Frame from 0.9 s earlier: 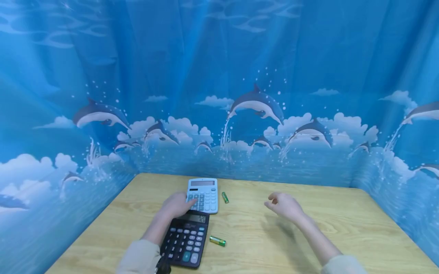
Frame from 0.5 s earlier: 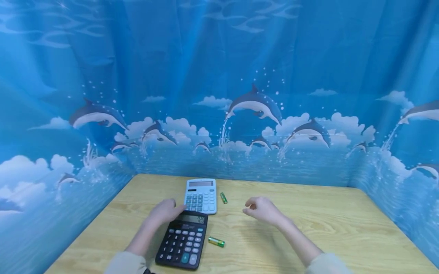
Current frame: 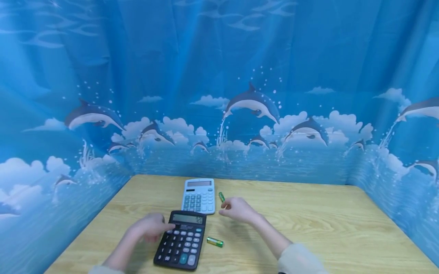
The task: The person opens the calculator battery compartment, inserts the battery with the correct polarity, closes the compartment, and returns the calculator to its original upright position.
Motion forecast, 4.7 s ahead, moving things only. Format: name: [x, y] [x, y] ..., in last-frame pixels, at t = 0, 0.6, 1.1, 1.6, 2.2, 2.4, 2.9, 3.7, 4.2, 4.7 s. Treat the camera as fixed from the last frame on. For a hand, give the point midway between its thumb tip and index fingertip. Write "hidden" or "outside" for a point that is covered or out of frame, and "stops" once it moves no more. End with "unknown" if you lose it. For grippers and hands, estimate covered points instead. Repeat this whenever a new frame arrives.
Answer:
black calculator: [181, 240] [180, 240] [181, 241] [184, 235] [199, 221] [206, 218] [217, 211] [236, 201] [241, 200] [248, 201]
left hand: [168, 230] [166, 238] [165, 239] [169, 235] [181, 223] [186, 222] [197, 213] [216, 208] [223, 205] [226, 208]
right hand: [220, 212] [203, 220] [201, 223] [206, 220] [220, 210] [226, 206] [239, 199] [261, 193] [265, 194] [270, 193]

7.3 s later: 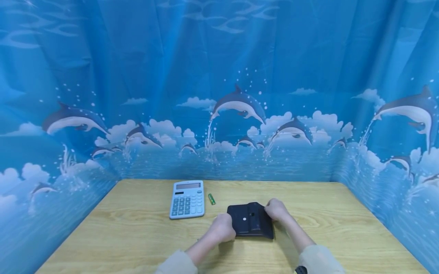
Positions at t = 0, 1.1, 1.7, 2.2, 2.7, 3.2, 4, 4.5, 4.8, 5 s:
black battery cover: [255, 220] [255, 223] [255, 223] [255, 223] [255, 223] [255, 222] [258, 218] [259, 217] [261, 216] [263, 214]
right hand: [269, 212] [260, 215] [256, 218] [256, 218] [255, 218] [257, 216] [261, 212] [263, 214] stops

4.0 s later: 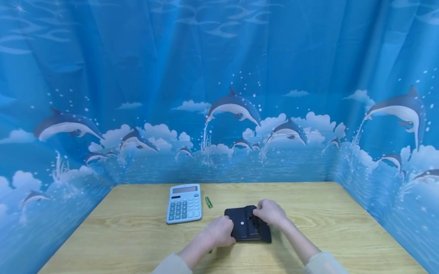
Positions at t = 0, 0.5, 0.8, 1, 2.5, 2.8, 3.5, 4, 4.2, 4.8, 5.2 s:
black battery cover: [255, 220] [257, 218] [258, 218] [260, 216] [283, 215] [283, 215] [282, 215] [282, 215] hidden hidden hidden
left hand: [231, 238] [231, 238] [231, 238] [231, 238] [232, 235] [232, 235] [232, 235] [231, 235] [231, 235] [224, 238] [210, 246]
right hand: [258, 214] [261, 215] [262, 216] [263, 214] [288, 218] [288, 218] [285, 219] [285, 219] [282, 219] [266, 224] [264, 228]

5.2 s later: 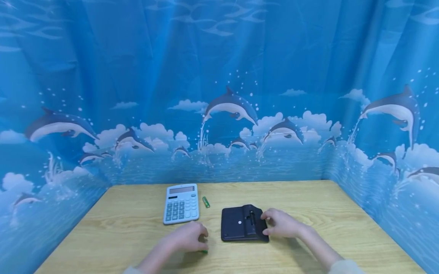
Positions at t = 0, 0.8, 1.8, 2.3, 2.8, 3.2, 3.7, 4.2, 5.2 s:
green battery: [204, 251] [203, 250] [213, 218] [220, 213] [227, 209] [237, 208] [247, 213] [252, 214] [253, 217]
left hand: [208, 246] [197, 251] [214, 219] [219, 213] [226, 207] [236, 206] [248, 209] [251, 209] [252, 212]
right hand: [262, 227] [262, 240] stops

